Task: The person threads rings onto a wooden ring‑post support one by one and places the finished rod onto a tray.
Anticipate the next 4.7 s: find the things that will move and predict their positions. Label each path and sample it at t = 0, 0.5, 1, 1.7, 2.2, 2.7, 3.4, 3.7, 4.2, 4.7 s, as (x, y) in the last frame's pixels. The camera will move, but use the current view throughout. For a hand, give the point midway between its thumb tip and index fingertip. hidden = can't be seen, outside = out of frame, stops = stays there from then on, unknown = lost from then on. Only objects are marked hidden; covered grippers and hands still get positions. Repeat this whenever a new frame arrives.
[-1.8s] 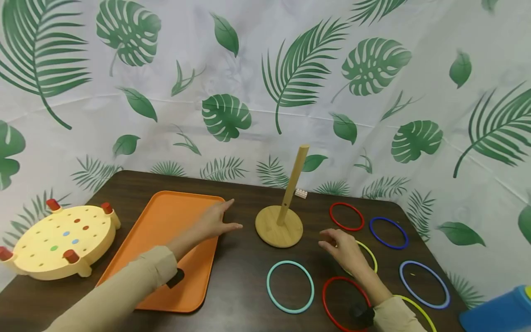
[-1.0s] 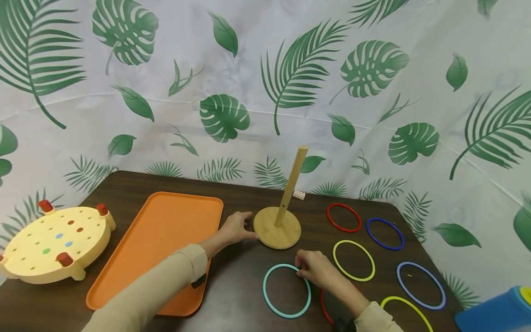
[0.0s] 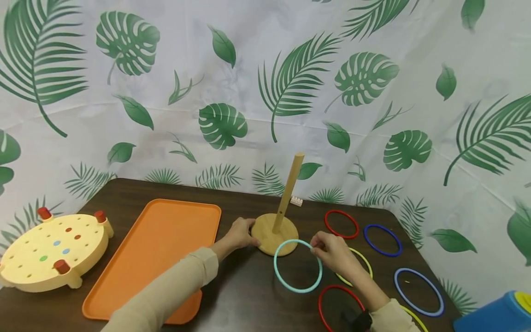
turquoise plastic ring: (298, 266) (319, 183) (300, 171) (278, 228) (276, 231) stops
right hand: (314, 247) (337, 180) (320, 171) (299, 223) (296, 227) (294, 226) (310, 232) (319, 253) (328, 282) (329, 285)

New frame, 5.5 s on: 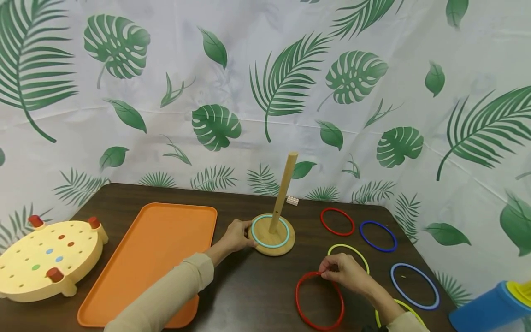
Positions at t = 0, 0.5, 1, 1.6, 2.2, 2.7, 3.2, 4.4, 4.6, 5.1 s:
red plastic ring: (319, 301) (320, 230) (310, 185) (295, 170) (283, 209) (275, 227) (273, 229) stops
right hand: (323, 274) (332, 216) (326, 175) (312, 165) (300, 204) (292, 221) (290, 221) (289, 222) (289, 223) (299, 223)

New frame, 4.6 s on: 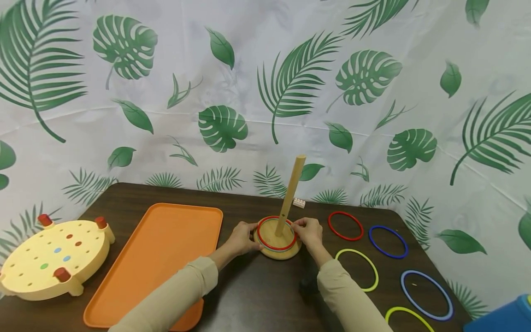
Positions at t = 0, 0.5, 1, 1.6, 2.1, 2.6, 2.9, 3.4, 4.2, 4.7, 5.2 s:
yellow plastic ring: (411, 328) (411, 328) (411, 328) (411, 328) (411, 328) outside outside outside (378, 303) (361, 230) (333, 181)
right hand: (295, 226) (306, 226) (342, 243) (383, 280) (395, 300) (395, 306) (394, 306) (393, 308) (384, 277) (373, 213) (348, 169)

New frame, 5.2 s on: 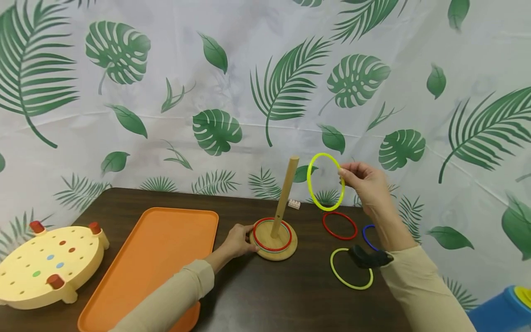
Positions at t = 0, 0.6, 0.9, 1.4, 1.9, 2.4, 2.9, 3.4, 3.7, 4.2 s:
yellow plastic ring: (326, 182) (297, 176) (288, 191) (278, 226) (275, 231) stops
right hand: (341, 169) (314, 167) (304, 180) (295, 216) (292, 223) (290, 224) (291, 224) (291, 224) (292, 223) (316, 223)

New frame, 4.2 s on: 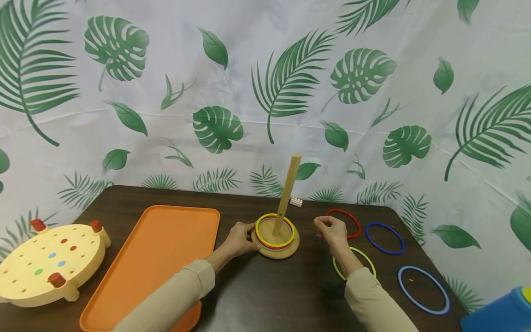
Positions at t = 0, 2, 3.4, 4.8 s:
light blue plastic ring: (423, 290) (423, 291) (409, 280) (366, 201)
right hand: (318, 221) (434, 269) (428, 275) (379, 193)

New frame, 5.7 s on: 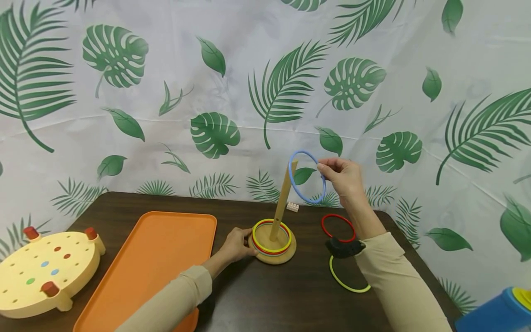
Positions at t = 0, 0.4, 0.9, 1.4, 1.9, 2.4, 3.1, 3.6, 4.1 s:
light blue plastic ring: (307, 177) (294, 182) (284, 218) (275, 230) (273, 232) stops
right hand: (321, 164) (307, 171) (298, 205) (291, 218) (288, 220) (288, 221) (287, 222) (291, 223) (308, 226)

